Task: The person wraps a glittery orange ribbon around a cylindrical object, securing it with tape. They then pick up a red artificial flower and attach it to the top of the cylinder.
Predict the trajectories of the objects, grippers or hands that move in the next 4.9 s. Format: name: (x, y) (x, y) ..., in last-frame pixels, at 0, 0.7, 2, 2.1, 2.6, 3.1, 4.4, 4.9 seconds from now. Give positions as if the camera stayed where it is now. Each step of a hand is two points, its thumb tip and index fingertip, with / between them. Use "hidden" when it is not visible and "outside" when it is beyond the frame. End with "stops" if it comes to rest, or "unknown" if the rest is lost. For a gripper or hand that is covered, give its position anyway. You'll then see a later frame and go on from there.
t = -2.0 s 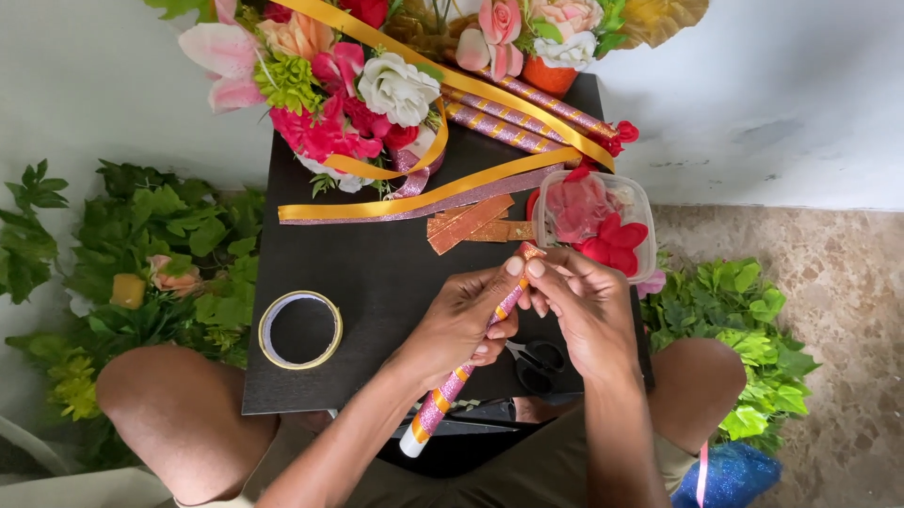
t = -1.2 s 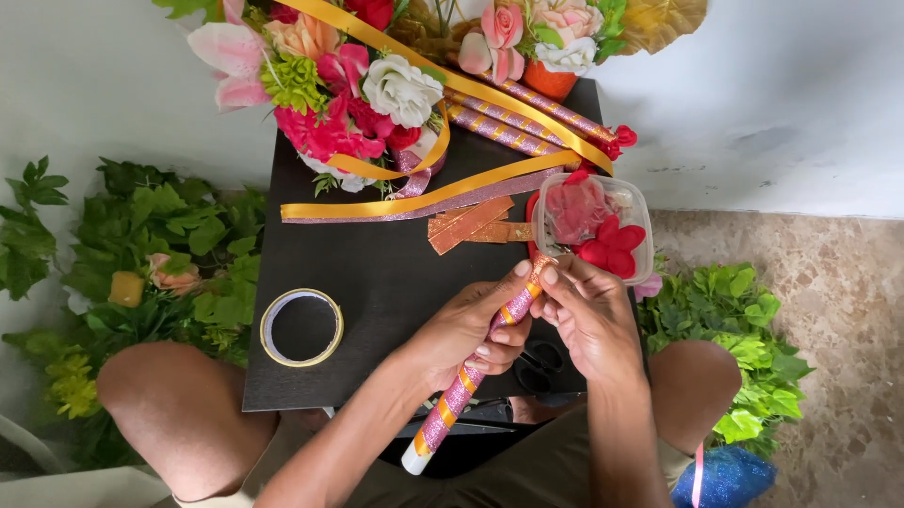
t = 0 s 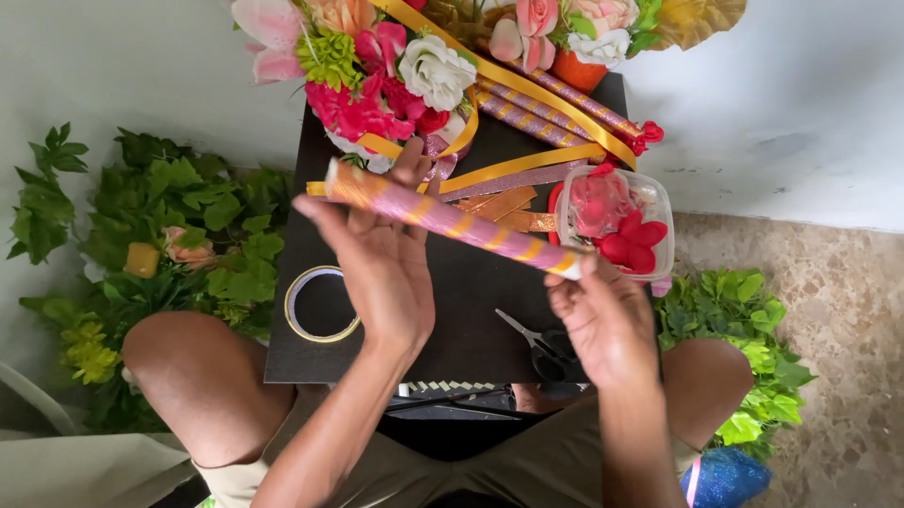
pink glitter tube with gold spiral: (455, 223) (431, 264) (423, 258) (429, 255) (441, 265) (443, 276) (435, 262) (437, 263)
glittery orange ribbon strip: (506, 203) hidden (512, 176) (527, 168) (542, 210) (549, 226) (527, 241) (524, 234)
left hand: (305, 209)/(413, 178) (450, 181)/(476, 212) (445, 171)/(474, 198) (449, 174)/(477, 201) (464, 188)/(491, 230) (479, 200)/(484, 229) (509, 229)/(472, 262) (506, 225)/(490, 257)
right hand: (587, 266)/(566, 257) (508, 193)/(502, 184) (507, 171)/(507, 163) (513, 163)/(520, 154) (546, 205)/(552, 196) (550, 214)/(553, 203) (526, 223)/(538, 219) (524, 226)/(526, 208)

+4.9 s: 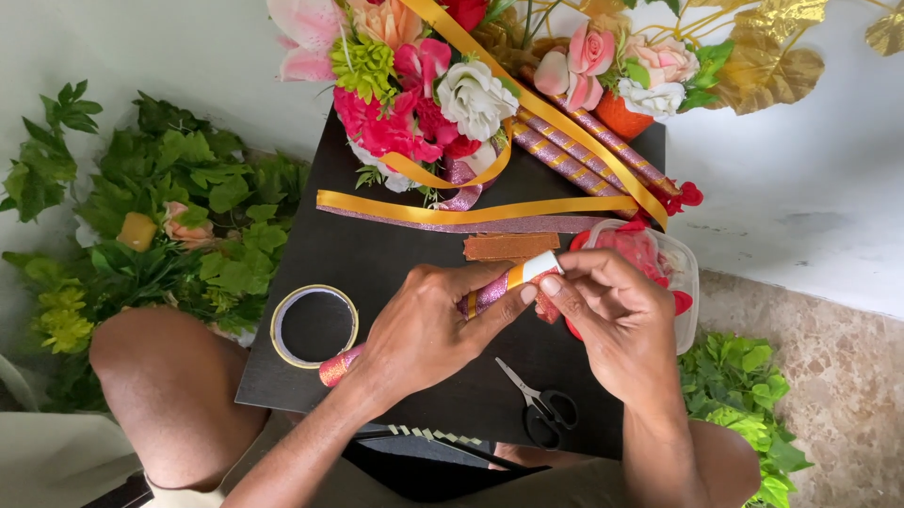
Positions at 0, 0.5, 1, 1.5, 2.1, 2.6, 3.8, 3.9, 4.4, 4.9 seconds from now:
pink glitter tube with gold spiral: (444, 316) (441, 316) (435, 314) (411, 320) (381, 324) (383, 331) (393, 336) (392, 332) stops
glittery orange ribbon strip: (547, 303) (542, 307) (539, 305) (520, 318) (503, 323) (503, 341) (519, 355) (516, 353) (517, 348) (524, 342)
small piece of masking tape: hidden hidden hidden hidden hidden (477, 443) (524, 347) (519, 342) (519, 335) (527, 330)
left hand: (529, 292)/(504, 320) (535, 295)/(513, 317) (526, 294)/(484, 319) (508, 304)/(503, 313) (491, 328)/(454, 342) (490, 331)/(440, 347) (509, 351)/(467, 360) (507, 348)/(458, 361) (504, 343)/(451, 357) (508, 342)/(476, 346)
right hand: (547, 291)/(552, 269) (545, 288)/(548, 277) (547, 291)/(550, 279) (534, 308)/(539, 290) (498, 448)/(493, 446) (481, 448)/(475, 453) (533, 354)/(537, 351) (526, 352)/(527, 344) (529, 342)/(528, 332) (531, 345)/(528, 302)

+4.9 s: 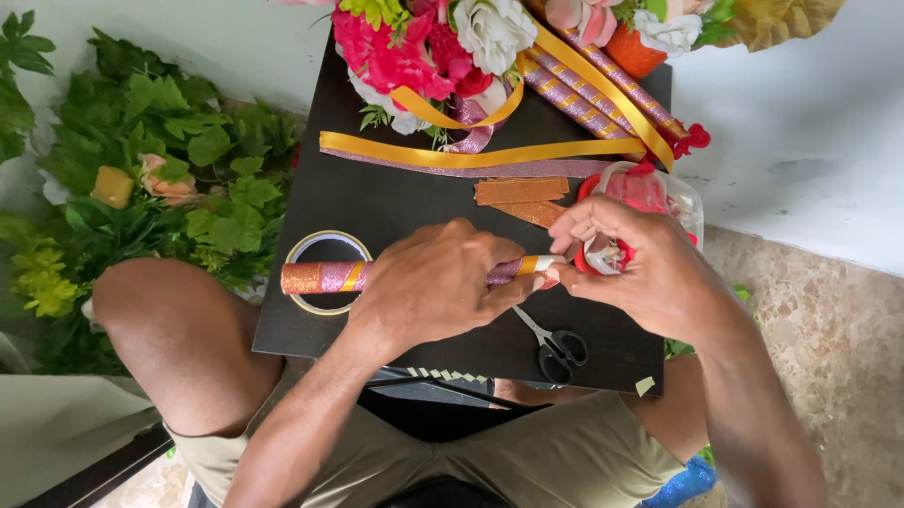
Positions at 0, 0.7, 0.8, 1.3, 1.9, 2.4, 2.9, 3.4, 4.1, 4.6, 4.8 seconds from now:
pink glitter tube with gold spiral: (422, 271) (426, 275) (425, 275) (429, 280) (438, 275) (504, 233) (505, 272) (511, 277) (513, 283) (521, 293) (529, 301)
glittery orange ribbon strip: (549, 279) (557, 277) (556, 278) (564, 278) (561, 273) (577, 208) (571, 204) (573, 209) (571, 212) (581, 226) (592, 234)
small piece of masking tape: (552, 268) (555, 267) (554, 268) (561, 270) (559, 227) (557, 189) hidden hidden hidden hidden hidden
left hand: (536, 279)/(501, 286) (528, 278)/(499, 291) (526, 279)/(500, 291) (534, 285)/(507, 290) (540, 268)/(509, 292) (551, 209)/(534, 257) (553, 178)/(554, 246) (552, 184)/(552, 250) (552, 191)/(552, 256) (567, 211)/(570, 278) (576, 224)/(575, 287)
right hand: (555, 282)/(553, 240) (550, 252)/(548, 267) (551, 249)/(548, 267) (559, 260)/(556, 268) (558, 270)/(545, 258) (576, 225)/(574, 241) (573, 218)/(576, 241) (578, 219)/(578, 240) (577, 219)/(578, 242) (594, 238)/(572, 221) (601, 249)/(584, 229)

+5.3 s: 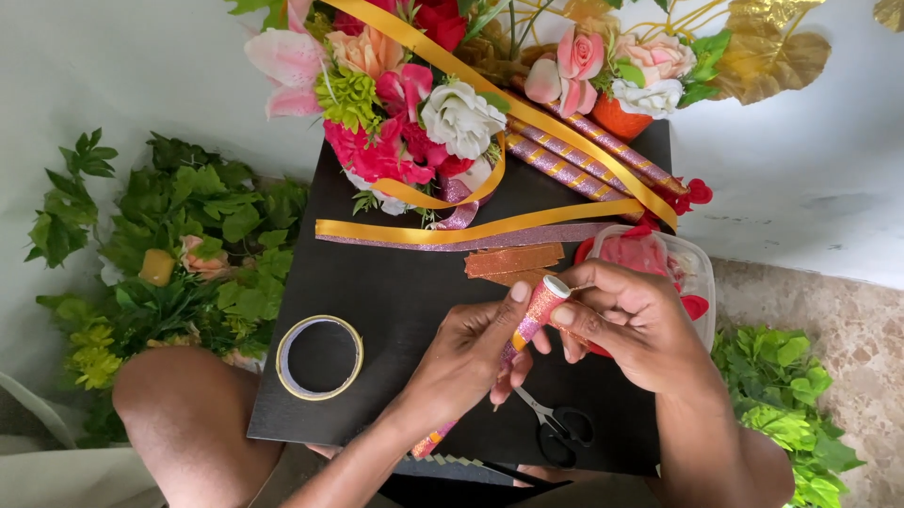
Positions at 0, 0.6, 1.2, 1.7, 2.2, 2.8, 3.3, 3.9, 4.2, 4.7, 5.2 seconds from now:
pink glitter tube with gold spiral: (487, 367) (495, 330) (483, 366) (485, 375) (485, 364) (483, 366) (480, 367) (484, 376) (487, 382) (484, 375) (479, 371)
left hand: (524, 285)/(543, 357) (533, 298)/(520, 351) (529, 280)/(517, 343) (531, 285)/(521, 346) (530, 292)/(540, 355) (534, 292)/(513, 353) (524, 277)/(520, 348) (526, 280)/(522, 353) (528, 289)/(530, 361) (539, 299)/(522, 357) (525, 279)/(521, 348)
right hand: (557, 316)/(545, 302) (548, 308)/(538, 291) (549, 302)/(557, 316) (554, 307)/(532, 254) (549, 307)/(535, 293) (546, 302)/(535, 297) (550, 303)/(548, 309) (550, 305)/(542, 277) (555, 314)/(540, 291) (552, 310)/(535, 296) (551, 308)/(544, 313)

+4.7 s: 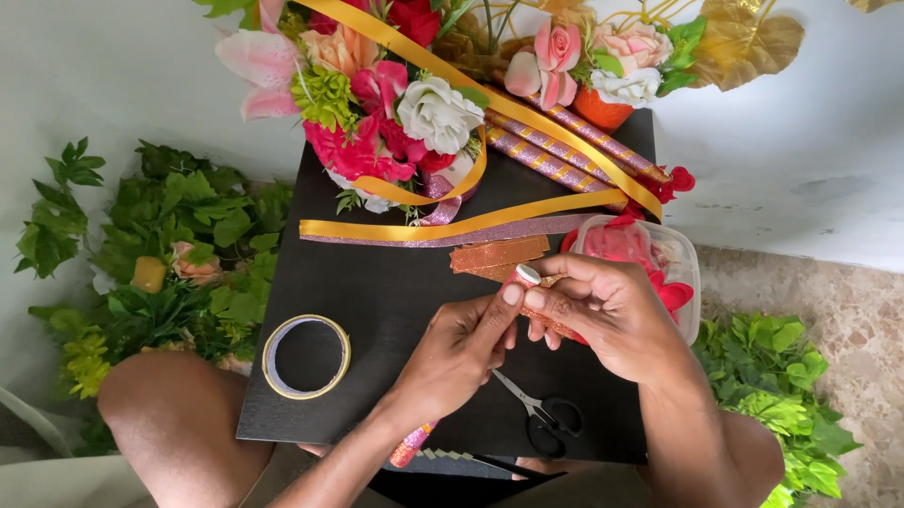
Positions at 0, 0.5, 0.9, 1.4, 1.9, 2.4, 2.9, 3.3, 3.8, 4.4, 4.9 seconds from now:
left hand: (516, 290)/(502, 348) (503, 271)/(502, 339) (507, 270)/(503, 339) (507, 275)/(504, 345) (517, 287)/(515, 348) (515, 289)/(510, 347) (500, 271)/(504, 338) (504, 271)/(504, 340) (504, 271)/(501, 346) (515, 281)/(505, 349) (512, 279)/(494, 341)
right hand: (529, 300)/(514, 287) (529, 299)/(524, 304) (527, 296)/(525, 308) (529, 300)/(521, 292) (535, 303)/(516, 290) (531, 300)/(516, 290) (527, 297)/(521, 304) (523, 294)/(522, 305) (525, 303)/(509, 287) (526, 299)/(516, 302) (523, 298)/(508, 290)

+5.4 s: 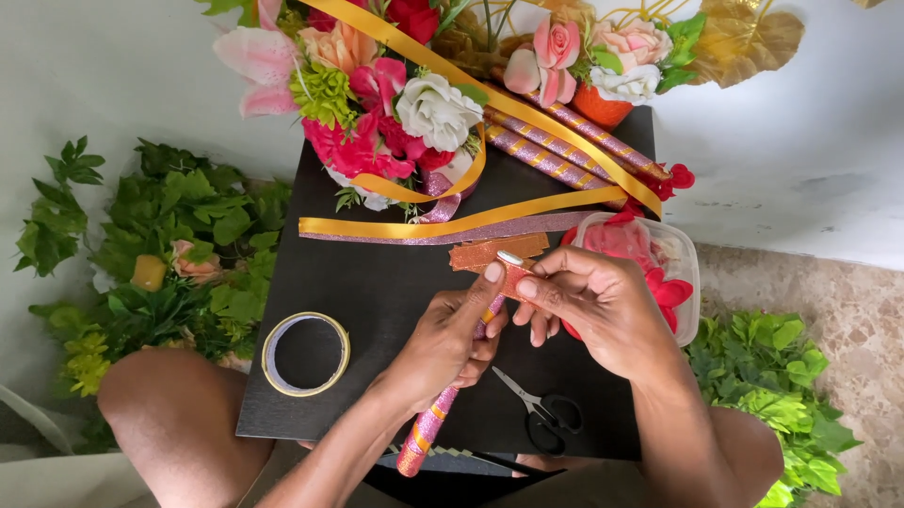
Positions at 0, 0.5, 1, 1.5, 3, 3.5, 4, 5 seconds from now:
pink glitter tube with gold spiral: (459, 364) (463, 370) (468, 382) (471, 367) (469, 370) (470, 375) (463, 389) (469, 383)
glittery orange ribbon strip: (511, 277) (511, 278) (516, 286) (521, 283) (515, 278) (517, 285) (515, 286) (531, 287)
left hand: (500, 264)/(496, 333) (500, 259)/(497, 334) (498, 267)/(493, 346) (508, 278)/(511, 343) (498, 266)/(503, 340) (495, 272)/(497, 347) (498, 278)/(482, 349) (515, 293)/(525, 344)
right hand: (518, 291)/(515, 295) (519, 288)/(518, 294) (527, 297)/(510, 283) (525, 294)/(510, 288) (524, 292)/(530, 314) (524, 299)/(533, 320) (521, 301)/(501, 248) (532, 300)/(523, 294)

